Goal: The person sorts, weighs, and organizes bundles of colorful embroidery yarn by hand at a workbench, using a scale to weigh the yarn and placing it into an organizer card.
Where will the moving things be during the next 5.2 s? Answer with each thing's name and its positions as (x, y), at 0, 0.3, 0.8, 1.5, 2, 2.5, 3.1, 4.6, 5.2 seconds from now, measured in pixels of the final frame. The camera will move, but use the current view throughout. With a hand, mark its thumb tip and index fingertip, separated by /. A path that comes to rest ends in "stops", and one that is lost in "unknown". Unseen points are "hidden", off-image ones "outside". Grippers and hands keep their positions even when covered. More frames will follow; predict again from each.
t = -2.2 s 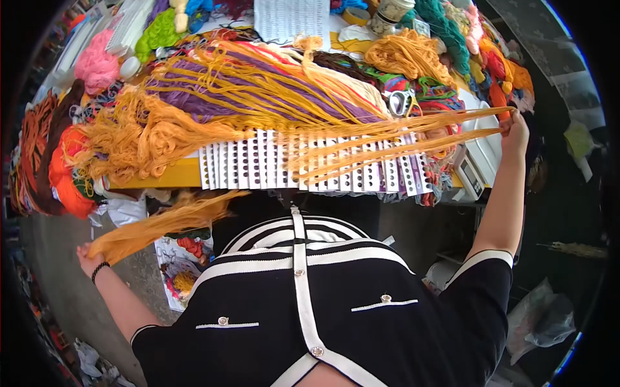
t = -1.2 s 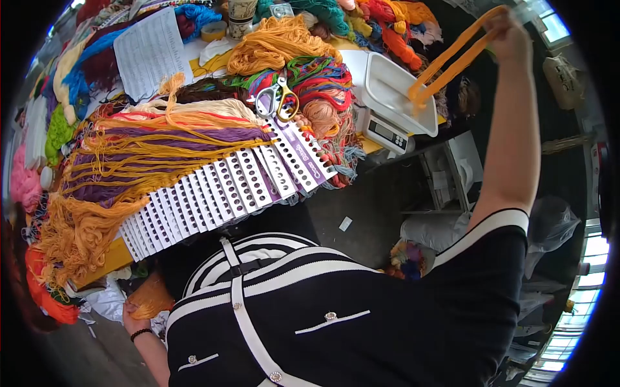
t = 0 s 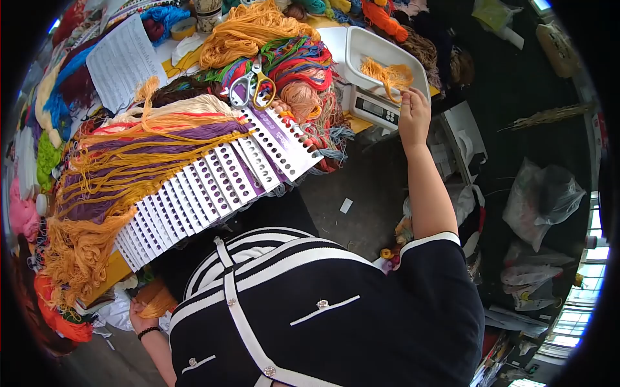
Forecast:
thick orange yarn hank: (155, 300) (153, 299) (151, 299) (114, 295) (113, 293) (112, 302) (104, 305) (116, 227) (112, 230)
thin orange yarn bundle: (387, 75) (388, 75) (386, 75) (165, 213) (137, 234) (133, 226) (153, 207) (214, 140) (210, 142)
left hand: (130, 300)/(132, 300) (128, 300)/(130, 299) (122, 307)/(123, 303) (124, 290)/(116, 267) (121, 287)/(117, 266) (101, 299)/(103, 290) (107, 281)/(123, 260) (138, 205)/(136, 202) (127, 217)/(121, 214)
right hand: (406, 95)/(405, 93) (405, 94)/(404, 93) (391, 97)/(397, 97) (123, 282)/(132, 285) (115, 283)/(119, 286) (107, 250)/(105, 252) (146, 277)/(142, 274) (142, 195)/(151, 205) (149, 216)/(149, 198)

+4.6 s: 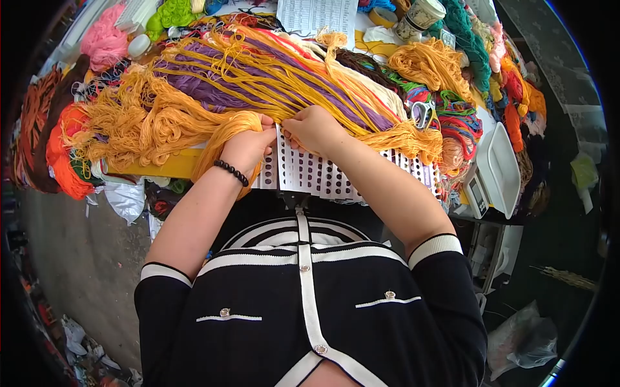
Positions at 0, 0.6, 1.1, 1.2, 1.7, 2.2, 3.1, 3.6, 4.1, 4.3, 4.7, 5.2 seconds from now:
thick orange yarn hank: (231, 131) (225, 130) (228, 129) (234, 130) (174, 165) (223, 132) (232, 137) (153, 147) (170, 182) (174, 183) (178, 185) (182, 185)
thin orange yarn bundle: (397, 140) (395, 139) (391, 141) (394, 140) (222, 124) (261, 133) (257, 129) (227, 122) (217, 128) stops
left hand: (275, 130)/(272, 125) (254, 131)/(249, 124) (263, 127)/(265, 111) (272, 132)/(273, 110) (156, 127)/(160, 107) (260, 134)/(263, 120) (276, 158)/(264, 113) (149, 113)/(153, 95) (173, 182)/(197, 145) (186, 180)/(205, 148) (187, 172)/(190, 145) (195, 168)/(195, 151)
right hand: (288, 126)/(290, 141) (284, 149)/(290, 132) (286, 135)/(283, 135) (284, 134)/(280, 135) (283, 134)/(289, 139) (278, 139)/(272, 135) (273, 141)/(271, 129) (275, 139)/(274, 128) (204, 189)/(201, 177) (205, 190)/(201, 184) (217, 177)/(214, 172) (223, 176)/(217, 176)

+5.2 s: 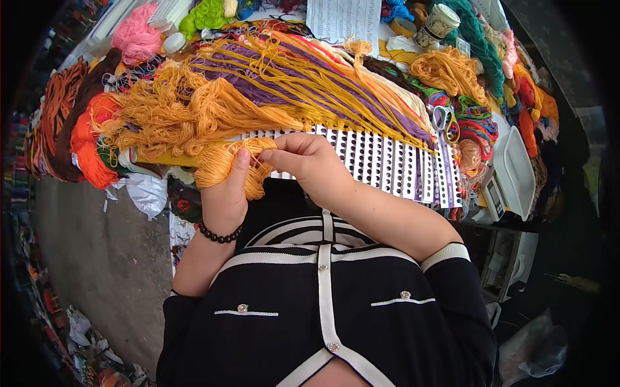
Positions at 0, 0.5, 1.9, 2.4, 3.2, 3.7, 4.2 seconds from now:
thick orange yarn hank: (225, 166) (190, 190) (189, 211) (187, 211) (215, 205) (296, 188) (201, 194)
thin orange yarn bundle: (260, 148) (367, 142) (555, 174) (523, 183) (523, 183) (523, 183) (518, 180)
left hand: (239, 151)/(239, 136) (98, 179)/(97, 186) (147, 207)/(143, 196) (148, 202)/(145, 191) (162, 192)/(167, 183) (314, 187)/(314, 162) (137, 166)/(138, 149)
right hand: (267, 160)/(260, 160) (457, 114)/(451, 119) unknown

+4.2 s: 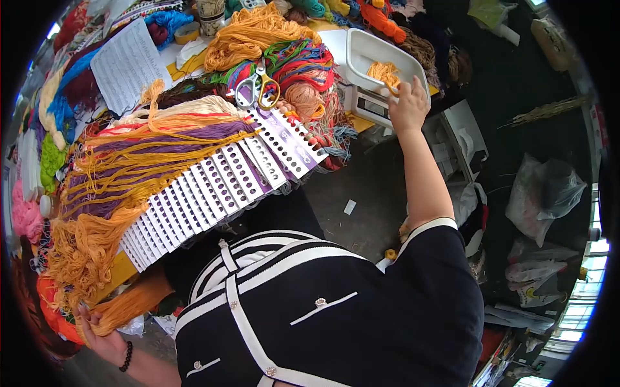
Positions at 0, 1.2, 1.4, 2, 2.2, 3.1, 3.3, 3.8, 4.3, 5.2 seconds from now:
thick orange yarn hank: (131, 305) (118, 299) (116, 313) (119, 278) (123, 289) (124, 220) (126, 218) (120, 225) (121, 223) (121, 230)
thin orange yarn bundle: (385, 75) (142, 222) (183, 153) (140, 201) (135, 195) (219, 147) (221, 146) (218, 145) (206, 158) (136, 209)
left hand: (83, 318)/(76, 306) (118, 293)/(112, 272) (93, 330)/(85, 313) (127, 267)/(144, 271) (139, 270)/(144, 264) (146, 201)/(149, 199) (151, 199)/(148, 197) (138, 214)/(132, 210) (138, 204)/(134, 189) (138, 222)/(134, 202)
right hand: (392, 96)/(403, 87) (119, 255)/(120, 260) (184, 75)/(182, 81) (142, 270)/(136, 268) (136, 259)/(134, 257) (157, 192)/(165, 200) (155, 191)/(165, 201) (162, 211)/(163, 194) (150, 203)/(153, 204) (143, 207)/(143, 211)

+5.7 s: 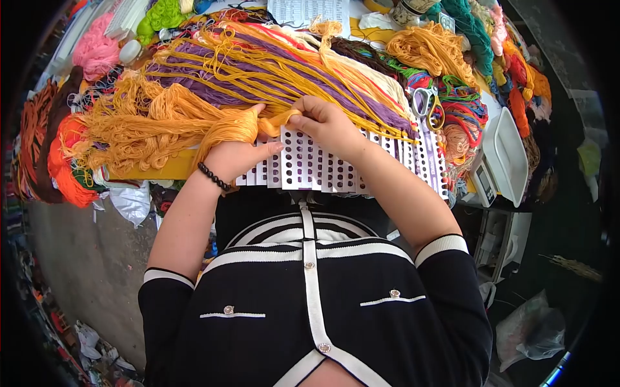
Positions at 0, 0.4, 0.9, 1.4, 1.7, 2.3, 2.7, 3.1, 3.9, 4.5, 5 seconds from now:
thick orange yarn hank: (232, 130) (235, 129) (184, 129) (176, 186) (180, 183) (179, 194) (165, 192) (143, 220) (174, 213) (173, 215) (225, 211)
thin orange yarn bundle: (276, 121) (274, 126) (234, 126) (222, 124) (222, 124) (222, 124) (222, 124) hidden hidden hidden hidden
thin orange yarn bundle: hidden hidden hidden hidden hidden (224, 152) (383, 126) (435, 143) (550, 161) (505, 161) (505, 161)
left hand: (281, 148)/(266, 105) (279, 150)/(265, 108) (208, 128)/(208, 104) (155, 162)/(178, 139) (184, 175)/(205, 142) (167, 181)/(175, 171) (68, 215)/(70, 215) (83, 232)/(84, 225) (132, 210)/(132, 202) (129, 204)/(129, 196) (230, 207)/(237, 176)
right hand: (294, 121)/(293, 122) (291, 124)/(294, 115) (279, 133)/(278, 127) (256, 159)/(250, 150) (204, 188)/(201, 186) (241, 149)/(234, 160) (513, 107)/(508, 109) (561, 145)/(556, 141) unknown

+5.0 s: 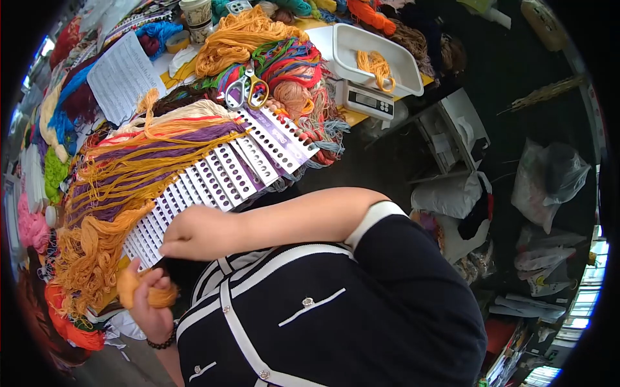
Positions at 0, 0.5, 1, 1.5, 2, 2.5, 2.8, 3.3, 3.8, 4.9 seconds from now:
thick orange yarn hank: (140, 288) (144, 285) (132, 312) (141, 318) (138, 309) (140, 306) (144, 308) (141, 303) (145, 305) (151, 310)
cream lidded travel cup: (198, 17) (198, 17) (198, 17) (198, 17) (198, 17) (198, 18) (197, 18) (201, 18) (205, 13) (116, 290)
left hand: (140, 284)/(134, 261) (130, 286)/(126, 264) (95, 337)/(94, 326) (104, 338)/(105, 332) (107, 325)/(108, 321) (109, 320)/(110, 316) (112, 321)/(112, 317) (112, 316)/(113, 313) (116, 318)/(117, 314) (127, 320)/(127, 316)
right hand: (172, 253)/(174, 249) (160, 219)/(157, 197) (192, 15)/outside (180, 16)/outside (173, 13)/outside (190, 16)/outside (188, 14)/outside outside (192, 16)/outside (120, 309)/(44, 239)

